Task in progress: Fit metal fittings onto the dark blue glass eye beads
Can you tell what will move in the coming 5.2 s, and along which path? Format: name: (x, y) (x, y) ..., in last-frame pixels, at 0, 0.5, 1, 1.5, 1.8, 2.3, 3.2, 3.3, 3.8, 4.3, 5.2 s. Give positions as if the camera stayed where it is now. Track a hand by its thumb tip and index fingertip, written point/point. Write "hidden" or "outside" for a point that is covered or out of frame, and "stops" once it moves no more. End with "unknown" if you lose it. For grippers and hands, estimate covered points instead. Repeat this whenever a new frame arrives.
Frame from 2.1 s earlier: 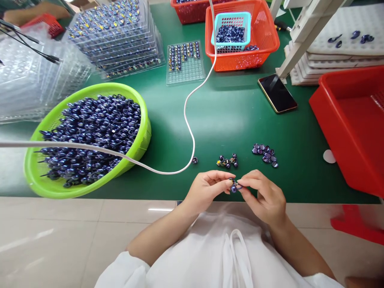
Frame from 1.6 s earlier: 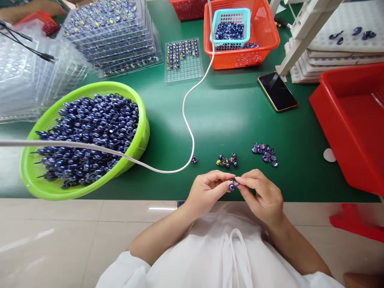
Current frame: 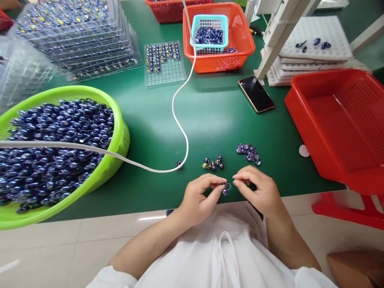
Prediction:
dark blue bead with metal fitting: (226, 190) (208, 172) (209, 175) (208, 178) (212, 181) (213, 184) (217, 191) (217, 192) (220, 183) (218, 190) (219, 191)
dark blue oval cap: hidden hidden hidden (219, 182) (219, 181) (217, 180) (217, 185) (217, 185) (221, 178) (222, 183) (219, 190)
left hand: (222, 187)/(225, 183) (212, 171)/(213, 168) (211, 174)/(210, 169) (209, 177)/(209, 171) (211, 179)/(211, 173) (214, 181)/(214, 175) (214, 187)/(222, 183) (214, 188)/(221, 185) (217, 189)/(219, 174) (219, 183)/(219, 184) (225, 201)/(225, 186)
right hand: (240, 179)/(237, 180) (255, 168)/(251, 163) (221, 185)/(212, 174) (220, 185)/(218, 171) (219, 183)/(221, 180) (220, 184)/(219, 181) (217, 185)/(215, 180) (216, 186)/(214, 181) (224, 182)/(220, 178) (222, 186)/(218, 178) (221, 195)/(215, 190)

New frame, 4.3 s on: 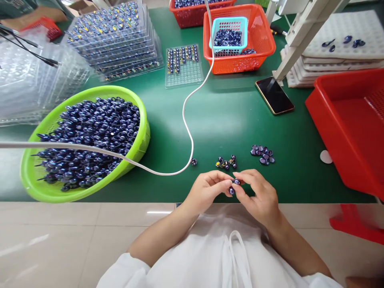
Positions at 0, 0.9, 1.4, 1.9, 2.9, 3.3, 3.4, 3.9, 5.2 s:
dark blue bead with metal fitting: (233, 188) (233, 189) (179, 185) hidden hidden hidden hidden hidden hidden
dark blue oval cap: (236, 182) (233, 189) (180, 185) hidden hidden hidden hidden hidden hidden
dark blue bead with gold fitting: hidden hidden hidden (233, 162) (237, 182) (235, 183) (234, 183) (230, 187) (232, 189)
left hand: (234, 181)/(233, 183) (239, 199)/(239, 185) (183, 189)/(181, 175) (158, 160)/(153, 150) (231, 183)/(236, 180) (232, 186)/(235, 185) (232, 186)/(234, 183) (233, 190)/(235, 185) (191, 165)/(193, 166)
right hand: (236, 185)/(233, 176) (235, 193)/(229, 189) (231, 189)/(224, 173) (238, 165)/(235, 160) (245, 178)/(245, 177) (235, 186)/(232, 179) (239, 183)/(233, 179) (236, 187)/(231, 186) (238, 188)/(238, 192)

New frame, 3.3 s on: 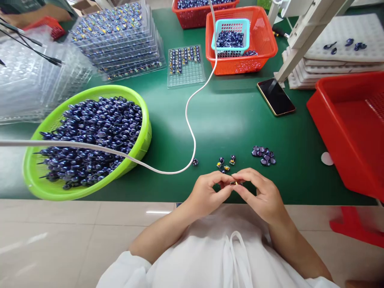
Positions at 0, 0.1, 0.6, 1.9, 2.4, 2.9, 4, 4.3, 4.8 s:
dark blue bead with gold fitting: (236, 183) (235, 183) (231, 187) (233, 189) (228, 191) (227, 190) (231, 184) (227, 181) (227, 185)
dark blue bead shell: (195, 162) (195, 162) (195, 162) (194, 163) (223, 181) (227, 177) (229, 181) (227, 178) (226, 179)
left hand: (233, 186)/(236, 186) (234, 186)/(235, 183) (235, 190)/(236, 185) (193, 165)/(194, 165) (224, 186)/(222, 184) (229, 181)/(229, 172) (230, 188)/(238, 180) (229, 180)/(229, 174) (230, 181)/(228, 178)
right hand: (236, 186)/(233, 180) (240, 183)/(234, 179) (238, 188)/(232, 186) (239, 188)/(239, 192) (234, 189)/(233, 193) (233, 192)/(231, 193) (232, 182)/(237, 187) (233, 179)/(233, 182) (236, 187)/(234, 184)

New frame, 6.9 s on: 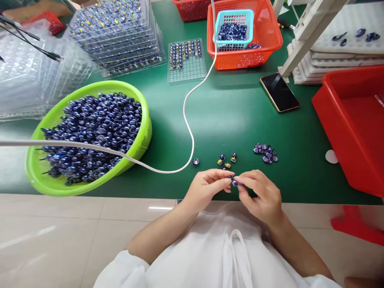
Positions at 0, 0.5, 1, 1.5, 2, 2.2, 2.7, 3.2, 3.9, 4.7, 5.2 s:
dark blue bead with gold fitting: (234, 182) (234, 186) (231, 184) (231, 183) (230, 185) (232, 185) (232, 186) (237, 186) (231, 178) (238, 183) (227, 175)
dark blue bead shell: (232, 178) (232, 180) (232, 180) (232, 179) (231, 181) (233, 181) (233, 182) (239, 182) (234, 173) (240, 178) (230, 172)
dark blue oval cap: hidden hidden hidden hidden hidden hidden hidden hidden (275, 160) (244, 173) (231, 172)
left hand: (233, 182)/(233, 176) (232, 180)/(233, 177) (232, 182)/(236, 176) (227, 183)/(238, 175) (227, 183)/(238, 176) (228, 183)/(236, 176) (229, 184)/(233, 181) (233, 184)/(240, 183) (231, 175)/(232, 173) (242, 180)/(240, 177) (230, 173)/(229, 170)
right hand: (240, 186)/(235, 181) (242, 185)/(236, 178) (240, 184)/(233, 175) (240, 182)/(232, 174) (239, 184)/(230, 176) (239, 183)/(232, 177) (236, 182)/(233, 181) (240, 182)/(240, 183) (277, 163)/(275, 160) (246, 177)/(245, 177) (239, 177)/(232, 171)

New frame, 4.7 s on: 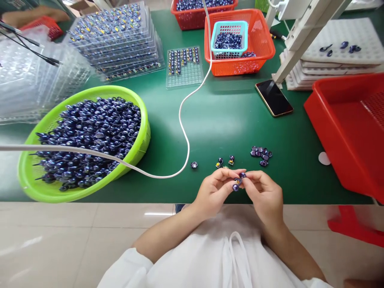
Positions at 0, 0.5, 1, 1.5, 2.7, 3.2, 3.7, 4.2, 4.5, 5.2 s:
dark blue bead with gold fitting: (236, 186) (225, 177) (229, 181) (236, 184) (232, 186) (234, 183) (235, 184) (234, 188) (218, 190) hidden
dark blue bead shell: (238, 181) (228, 174) (231, 178) (235, 179) (232, 179) (236, 180) (236, 183) (234, 188) (218, 190) hidden
dark blue oval cap: (242, 175) (230, 174) (233, 176) (235, 177) (231, 179) (237, 179) (236, 183) (234, 188) (218, 190) hidden
left hand: (240, 182)/(238, 180) (228, 175)/(227, 172) (231, 178)/(229, 174) (230, 183)/(236, 176) (230, 182)/(229, 177) (234, 183)/(231, 182) (239, 194)/(233, 173) (241, 197)/(242, 186) (225, 203)/(224, 180) (143, 153)/(129, 139)
right hand: (244, 179)/(243, 179) (238, 179)/(230, 173) (236, 183)/(235, 178) (236, 180)/(234, 175) (234, 183)/(230, 172) (238, 183)/(235, 176) (236, 186)/(232, 182) (235, 193)/(229, 190) (223, 196)/(212, 185) (232, 170)/(225, 164)

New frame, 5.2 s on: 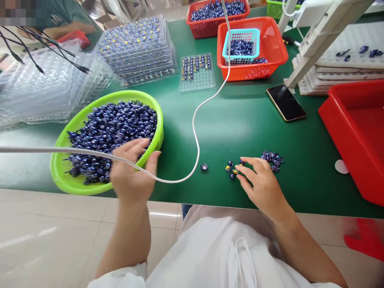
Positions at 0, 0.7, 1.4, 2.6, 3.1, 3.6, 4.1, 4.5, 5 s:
dark blue bead shell: (204, 166) (204, 166) (204, 166) (204, 166) (210, 167) (219, 173) (238, 176) (237, 182) (239, 187)
dark blue bead with gold fitting: (234, 174) (241, 186) (242, 182) (245, 190) (242, 192) (242, 190) (237, 191) (246, 184) (241, 188)
left hand: (158, 153)/(148, 140) (239, 191)/(242, 177) (239, 187)/(243, 181) (227, 185)/(228, 177) (211, 172)/(215, 170) (219, 176)/(221, 172) (236, 179)/(239, 172) (239, 186)/(239, 178) (240, 193)/(247, 184)
right hand: (242, 174)/(235, 168) (247, 185)/(243, 184) (251, 188)/(247, 182) (251, 193)/(248, 191) (248, 192)/(246, 193) (246, 191)/(244, 192) (242, 194)/(238, 192) (250, 185)/(248, 186) (243, 187)/(242, 190)

